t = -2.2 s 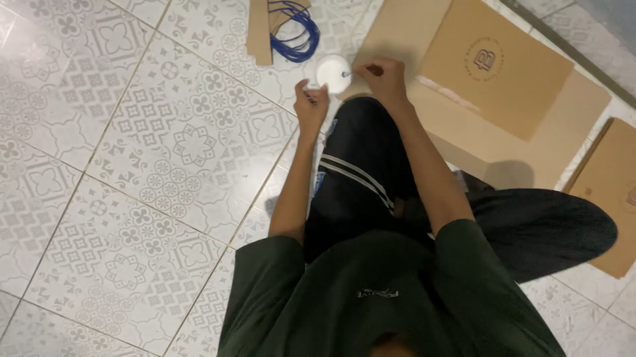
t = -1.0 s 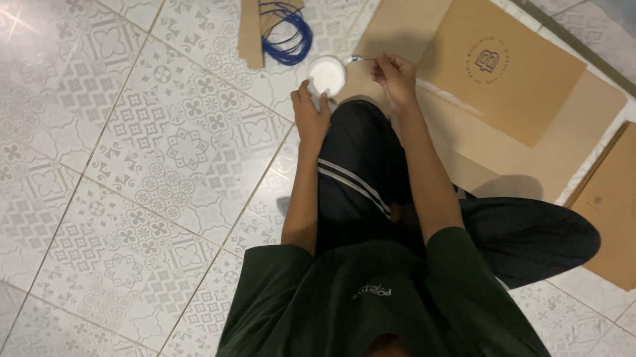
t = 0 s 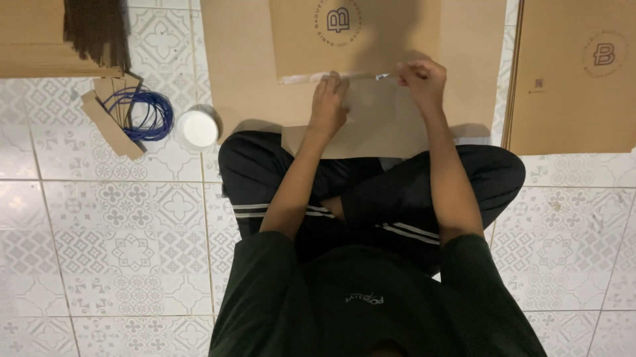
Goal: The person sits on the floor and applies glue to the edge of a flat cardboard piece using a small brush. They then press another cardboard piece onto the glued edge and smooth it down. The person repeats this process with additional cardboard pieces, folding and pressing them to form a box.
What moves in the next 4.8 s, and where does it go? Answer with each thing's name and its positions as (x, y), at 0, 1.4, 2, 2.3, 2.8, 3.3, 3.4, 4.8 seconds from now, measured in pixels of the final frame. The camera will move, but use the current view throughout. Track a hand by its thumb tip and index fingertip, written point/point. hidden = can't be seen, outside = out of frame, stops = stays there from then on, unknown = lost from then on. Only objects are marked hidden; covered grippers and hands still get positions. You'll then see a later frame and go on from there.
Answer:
small glue brush: (390, 75) (382, 74) (397, 72) (404, 73) (412, 74) (423, 75) (426, 74) (377, 62)
left hand: (343, 108)/(347, 81) (345, 117)/(350, 99) (344, 118)/(352, 99) (344, 119)/(352, 101) (341, 119)/(352, 100) (341, 118)/(351, 100) (341, 117)/(351, 100) (338, 126)/(343, 103)
right hand: (401, 66)/(406, 68) (393, 62)/(398, 64) (404, 63)/(407, 64) (409, 65)/(412, 66) (419, 69)/(421, 66) (429, 73)/(434, 69) (432, 73)/(437, 69) (383, 63)/(392, 44)

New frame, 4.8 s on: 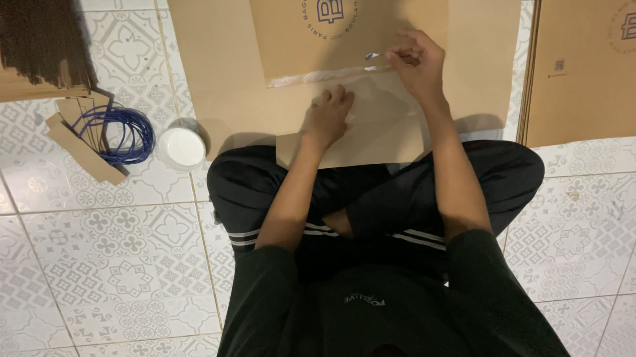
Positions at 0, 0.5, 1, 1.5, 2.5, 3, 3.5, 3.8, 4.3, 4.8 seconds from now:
small glue brush: (381, 55) (378, 59) (384, 58) (369, 65) (361, 69) (374, 62) (374, 68) (375, 68) (383, 67) (388, 65)
right hand: (388, 55)/(397, 33) (383, 55)/(394, 29) (394, 52)/(400, 32) (376, 62)/(378, 44) (368, 67)/(369, 54) (380, 60)/(381, 48) (379, 65)/(378, 53) (381, 63)/(379, 54) (389, 60)/(392, 50) (395, 61)/(394, 50)

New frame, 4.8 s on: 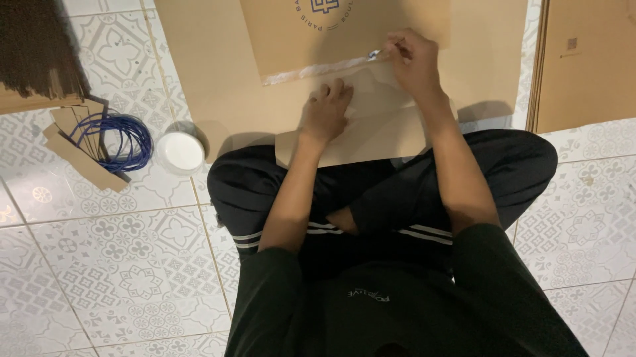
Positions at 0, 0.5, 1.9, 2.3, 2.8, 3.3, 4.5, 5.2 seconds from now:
small glue brush: (382, 53) (378, 54) (388, 57) (400, 52) (394, 59) (409, 52) (418, 54) (444, 43)
right hand: (389, 48)/(387, 36) (383, 52)/(384, 39) (392, 53)/(390, 43) (404, 44)/(406, 38) (400, 52)/(398, 45) (411, 47)/(414, 37) (425, 47)/(425, 38) (449, 38)/(452, 30)

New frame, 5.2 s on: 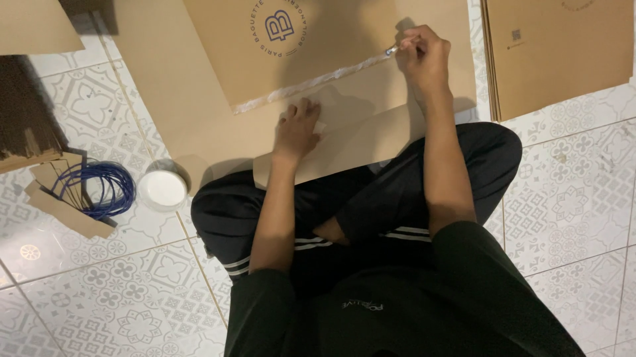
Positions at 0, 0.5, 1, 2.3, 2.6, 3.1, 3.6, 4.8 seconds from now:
small glue brush: (399, 48) (404, 49) (375, 59) (396, 51) (355, 68) (360, 66) (415, 46) (412, 42)
right hand: (402, 42)/(403, 34) (410, 43)/(412, 36) (385, 55)/(383, 44) (399, 43)/(401, 41) (359, 63)/(358, 55) (366, 60)/(367, 52) (426, 44)/(427, 32) (428, 35)/(433, 31)

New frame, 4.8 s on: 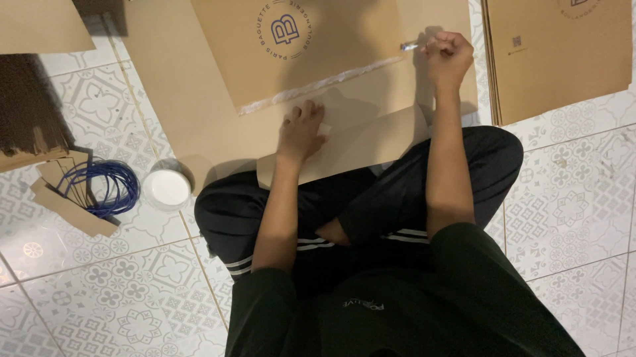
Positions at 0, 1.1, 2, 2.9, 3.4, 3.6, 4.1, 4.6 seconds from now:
small glue brush: (416, 46) (416, 42) (412, 50) (409, 56) (410, 56) (408, 57) (419, 40) (414, 48)
left hand: (322, 139)/(318, 107) (326, 131)/(326, 112) (328, 127)/(324, 122) stops
right hand: (431, 40)/(437, 36) (434, 43)/(428, 37) (426, 47)/(422, 45) (425, 54)/(420, 52) (425, 53)/(421, 51) (424, 54)/(419, 52) (434, 39)/(429, 36) (431, 43)/(424, 47)

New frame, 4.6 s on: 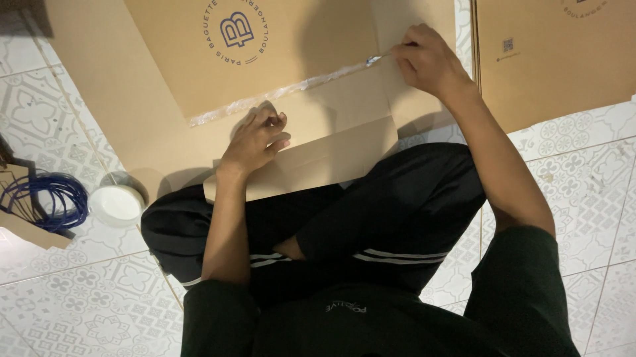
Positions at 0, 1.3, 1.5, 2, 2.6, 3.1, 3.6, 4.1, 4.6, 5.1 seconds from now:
small glue brush: (383, 57) (387, 57) (390, 55) (387, 58) (388, 57) (370, 56) (313, 85) (100, 191) (112, 178) (112, 178)
flat brown cardboard bag with logo: (275, 78) (278, 77) (278, 77) (279, 77) (280, 75) (286, 72) (292, 58) (244, 94) (277, 64) (270, 35)
left hand: (286, 144)/(284, 133) (288, 145)/(285, 134) (288, 145)/(285, 133) (287, 143)/(287, 128) (288, 144)/(289, 119) (296, 146)/(293, 113) (278, 154)/(266, 125) (229, 200)/(213, 180) (279, 171)/(269, 150) (252, 106)/(253, 57)
right hand: (402, 52)/(394, 56) (406, 53)/(398, 56) (409, 51)/(402, 53) (404, 54)/(397, 56) (405, 57)/(397, 53) (384, 63)/(374, 52) (330, 89)/(315, 86) (86, 182)/(69, 175) (245, 145)/(266, 136) (299, 109)/(287, 78)

